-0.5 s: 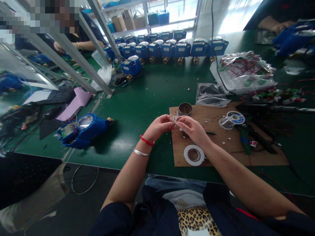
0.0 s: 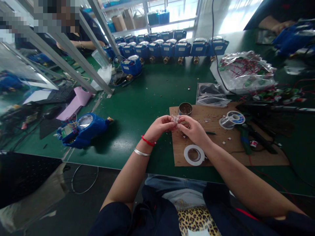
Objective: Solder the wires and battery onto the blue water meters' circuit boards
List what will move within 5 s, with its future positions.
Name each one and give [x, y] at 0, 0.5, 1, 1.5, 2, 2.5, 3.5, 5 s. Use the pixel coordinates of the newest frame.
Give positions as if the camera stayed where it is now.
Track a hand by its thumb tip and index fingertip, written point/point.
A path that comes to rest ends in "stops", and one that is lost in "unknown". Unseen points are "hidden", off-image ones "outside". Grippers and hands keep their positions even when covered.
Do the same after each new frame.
tangled bunch of small wire-leaded components: [175, 119] [177, 121] [167, 115] [150, 110] [137, 97] [147, 111] stops
left hand: [176, 124]/[174, 124] [177, 124]/[176, 123] [165, 115]/[164, 114] [152, 114]/[152, 107] [135, 103]/[135, 100] [143, 119]/[145, 112] [145, 116]/[148, 113] [136, 123]/[135, 118]

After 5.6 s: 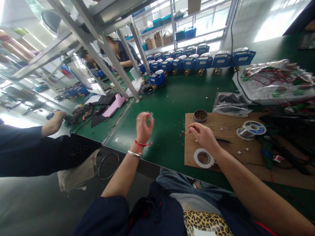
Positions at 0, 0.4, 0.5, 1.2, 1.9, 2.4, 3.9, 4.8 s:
tangled bunch of small wire-leaded components: [150, 116] [162, 103] stops
left hand: [148, 122]/[148, 118] [151, 117]/[151, 113] [153, 115]/[153, 110] [157, 92]/[157, 92] [191, 125]/[196, 120] [193, 128]/[193, 128] [185, 118]/[184, 119] [165, 98]/[164, 99]
right hand: [191, 129]/[188, 130] [191, 129]/[189, 130] [191, 129]/[189, 130] [189, 127]/[188, 130] [203, 117]/[190, 121] [203, 117]/[190, 122] [196, 123]/[193, 129] [190, 129]/[188, 133]

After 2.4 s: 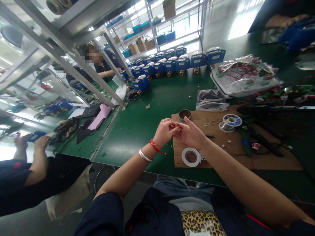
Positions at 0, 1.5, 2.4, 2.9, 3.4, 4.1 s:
tangled bunch of small wire-leaded components: [148, 106] [148, 106] [148, 106] [148, 106] [151, 115] [154, 119]
left hand: [177, 128]/[177, 129] [168, 120]/[168, 121] [149, 102]/[148, 103] [143, 124]/[144, 121] [151, 116]/[153, 117] [154, 125]/[155, 119]
right hand: [184, 117]/[172, 124] [179, 124]/[178, 130] [175, 130]/[175, 134] [175, 131]/[175, 135] stops

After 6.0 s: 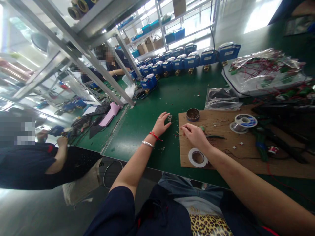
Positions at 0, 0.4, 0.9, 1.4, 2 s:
tangled bunch of small wire-leaded components: [169, 119] [157, 103] [157, 125] [150, 118] [159, 134]
left hand: [170, 123]/[170, 115] [158, 109]/[158, 104] [152, 128]/[153, 124] [154, 124]/[151, 120] [164, 150]/[165, 150]

